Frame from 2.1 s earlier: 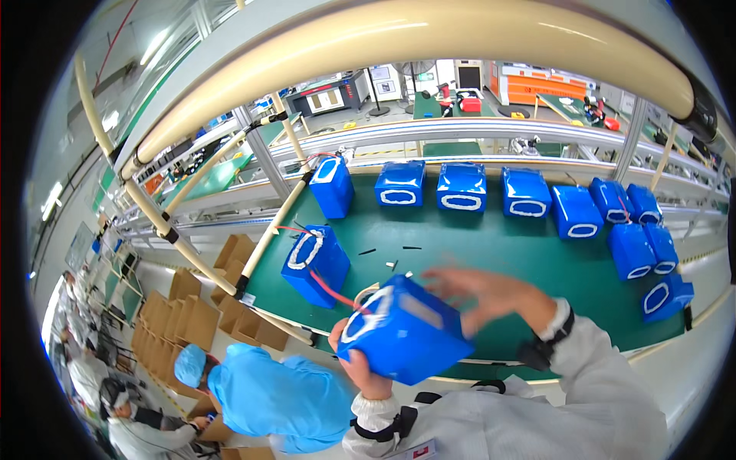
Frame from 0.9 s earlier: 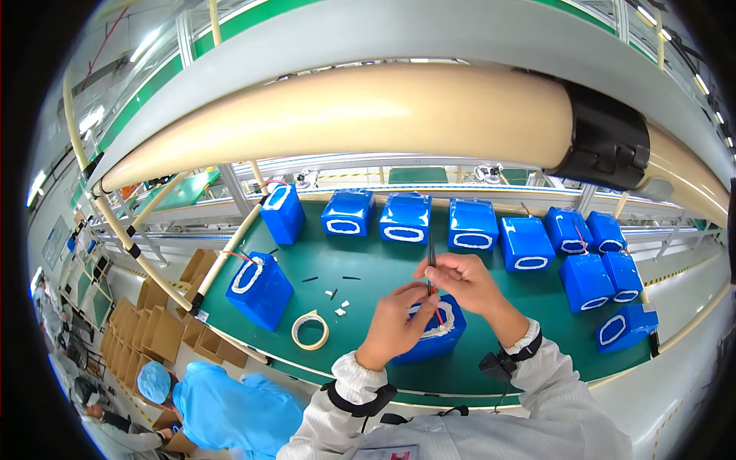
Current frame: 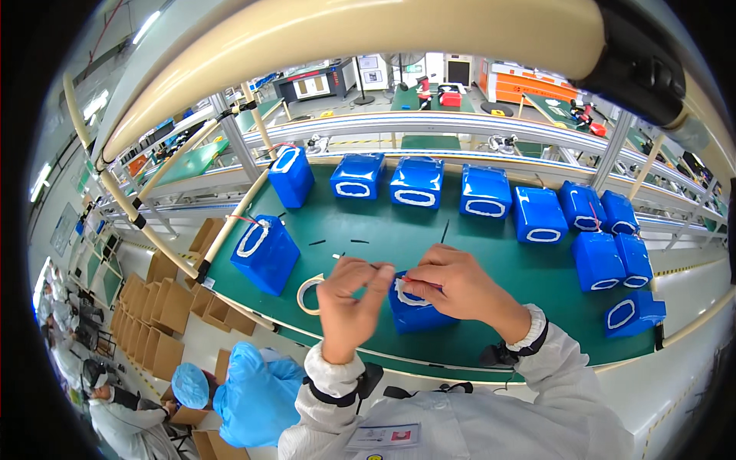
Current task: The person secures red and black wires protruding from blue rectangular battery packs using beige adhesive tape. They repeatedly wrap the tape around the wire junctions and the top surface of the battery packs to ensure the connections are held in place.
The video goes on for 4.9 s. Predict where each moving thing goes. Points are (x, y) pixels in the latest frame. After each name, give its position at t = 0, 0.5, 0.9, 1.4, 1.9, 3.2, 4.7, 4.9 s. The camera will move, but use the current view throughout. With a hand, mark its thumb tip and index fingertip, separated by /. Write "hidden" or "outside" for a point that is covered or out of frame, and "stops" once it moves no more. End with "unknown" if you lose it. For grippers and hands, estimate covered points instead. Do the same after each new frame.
roll of beige masking tape: (313, 296) (313, 296) (313, 296) (309, 298) (319, 358) (295, 332) (484, 334) (482, 338)
small black wire sleeve: (379, 268) (347, 262) (329, 237) hidden hidden hidden hidden hidden
left hand: (390, 274)/(388, 271) (327, 253)/(338, 255) (323, 235)/(318, 231) (329, 314)/(324, 302) (368, 380)/(357, 369) (291, 357)/(296, 351) (434, 344)/(427, 348) (467, 344)/(453, 347)
right hand: (408, 291)/(408, 283) (406, 294)/(412, 289) (406, 287)/(410, 279) (447, 271)/(452, 241) (365, 366)/(363, 350) (337, 333)/(336, 336) (482, 365)/(481, 333) (466, 362)/(447, 335)

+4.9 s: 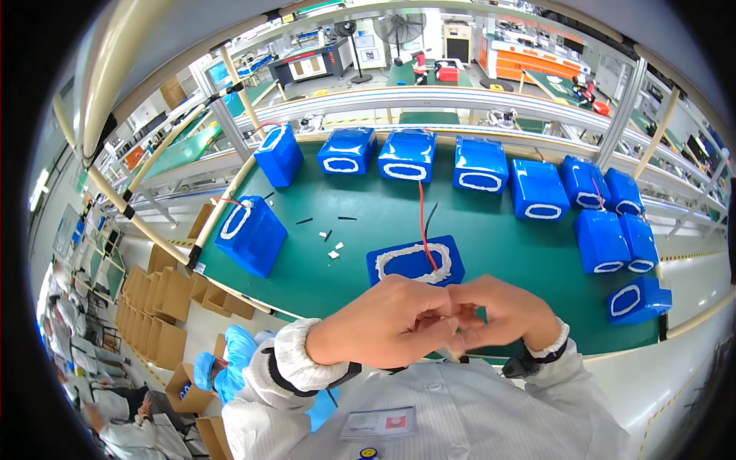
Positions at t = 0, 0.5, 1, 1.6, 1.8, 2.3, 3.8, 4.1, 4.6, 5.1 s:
roll of beige masking tape: (462, 328) (499, 340) (558, 297) (566, 259) (541, 253) (535, 258) (529, 251) (529, 246) stops
left hand: (450, 331)/(435, 334) (453, 298)/(435, 307) (419, 226)/(385, 212) (429, 237)/(424, 215) (439, 236)/(435, 211) (440, 238)/(435, 213) (414, 236)/(430, 227) (416, 235)/(428, 221) (416, 237)/(432, 222) (409, 233)/(428, 234)
right hand: (452, 351)/(433, 320) (479, 317)/(466, 318) (496, 271)/(483, 265) (458, 235)/(482, 233) (463, 227)/(486, 226) (458, 229)/(483, 235) (453, 243)/(478, 242) (452, 240)/(477, 240) (447, 241)/(473, 239) (440, 243)/(469, 241)

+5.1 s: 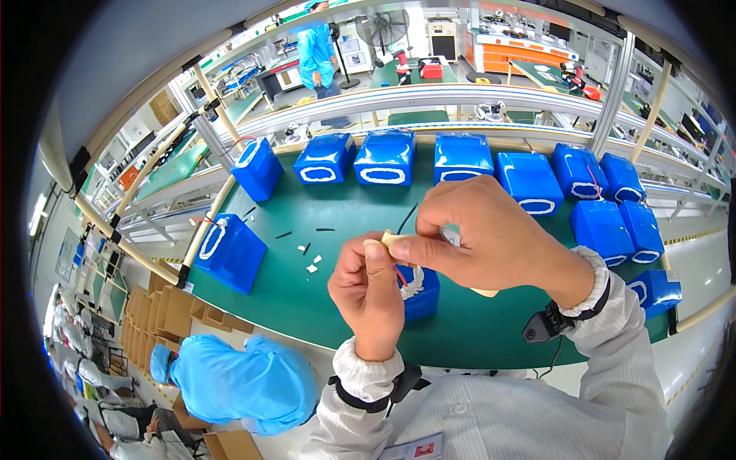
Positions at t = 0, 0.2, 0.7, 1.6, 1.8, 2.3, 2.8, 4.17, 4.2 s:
roll of beige masking tape: (475, 271) (476, 273) (450, 297) (432, 285) (429, 273) (434, 278) (420, 287) (414, 204) (411, 203)
left hand: (367, 247)/(391, 246) (369, 250)/(396, 255) (377, 247)/(398, 277) (415, 254)/(403, 246) (419, 254)/(411, 242) (419, 261)/(402, 248) (385, 264)/(376, 255) (381, 264)/(404, 275) (385, 266)/(406, 279)
right hand: (402, 256)/(439, 251) (404, 257)/(435, 252) (407, 260)/(423, 244) (426, 253)/(427, 240) (425, 254)/(431, 239) (417, 260)/(423, 247) (433, 291)/(451, 241) (446, 240)/(444, 229) (443, 233)/(439, 224)

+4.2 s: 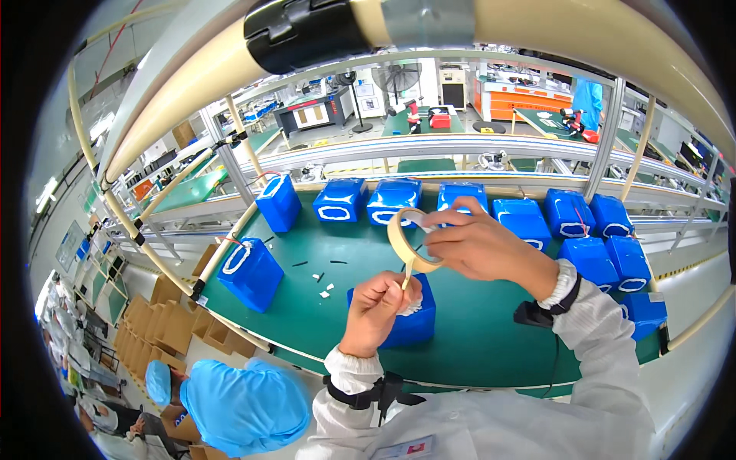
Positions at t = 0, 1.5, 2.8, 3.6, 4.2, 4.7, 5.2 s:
roll of beige masking tape: (416, 239) (392, 290) (431, 246) (443, 318) (445, 297) (438, 293) (452, 299)
left hand: (393, 285)/(409, 298) (411, 261)/(409, 259) (389, 265)/(403, 271) (434, 290)/(434, 291) (426, 282)/(422, 274) (429, 279)/(423, 274) (434, 291)/(432, 276)
right hand: (441, 265)/(438, 257) (416, 327)/(403, 305) (452, 273)/(439, 260) (443, 294)/(442, 276) (444, 282)/(447, 268) (450, 273)/(449, 268) (456, 276)/(467, 267)

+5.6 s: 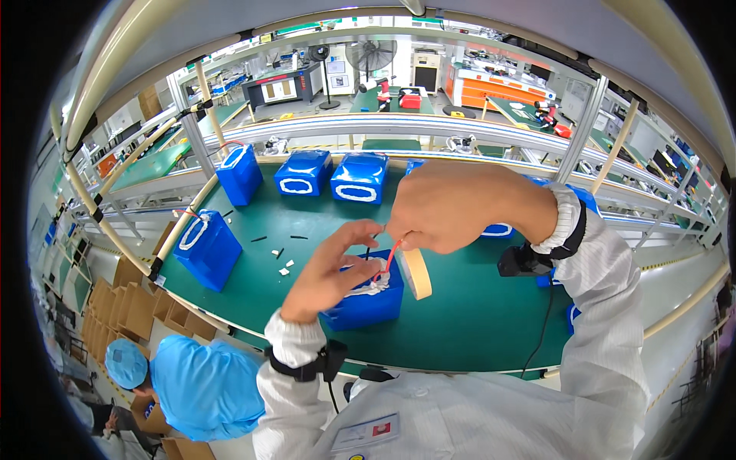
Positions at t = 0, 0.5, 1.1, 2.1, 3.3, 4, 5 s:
roll of beige masking tape: (414, 271) (383, 226) (335, 241) (336, 323) (353, 296) (340, 270) (335, 250)
left hand: (384, 270)/(383, 230) (380, 221)/(389, 203) (324, 241)/(328, 224) (327, 310)/(322, 307) (367, 317)/(370, 306) (357, 299)/(352, 278) (355, 272)/(351, 262)
right hand: (411, 244)/(423, 237) (406, 240)/(415, 226) (389, 232)/(373, 208) (343, 285)/(338, 283) (357, 264)/(350, 257) (367, 268)/(372, 253) (377, 275)/(372, 271)

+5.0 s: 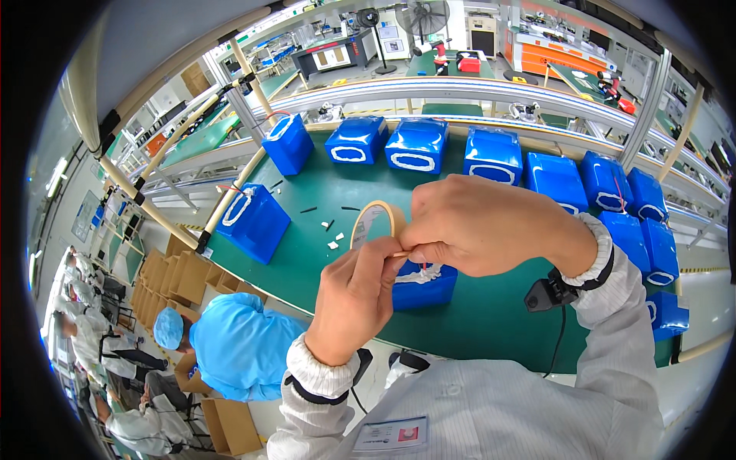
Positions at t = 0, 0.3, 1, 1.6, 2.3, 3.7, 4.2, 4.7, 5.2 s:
roll of beige masking tape: (378, 232) (384, 229) (381, 232) (394, 232) (389, 220) (404, 293) (408, 277) (419, 305) (421, 326)
left hand: (399, 258)/(396, 247) (394, 256)/(391, 242) (390, 247)/(390, 235) (412, 250)/(395, 212) (407, 240)/(407, 229) (397, 261)/(398, 253) (417, 293)/(398, 243) (406, 273)/(402, 258) (420, 308)/(367, 279)
right hand: (424, 263)/(420, 257) (423, 256)/(420, 250) (417, 253)/(410, 245) (436, 246)/(430, 238) (428, 250)/(427, 241) (417, 249)/(417, 243) (416, 228)/(422, 222) (408, 232)/(412, 224) (401, 264)/(383, 236)

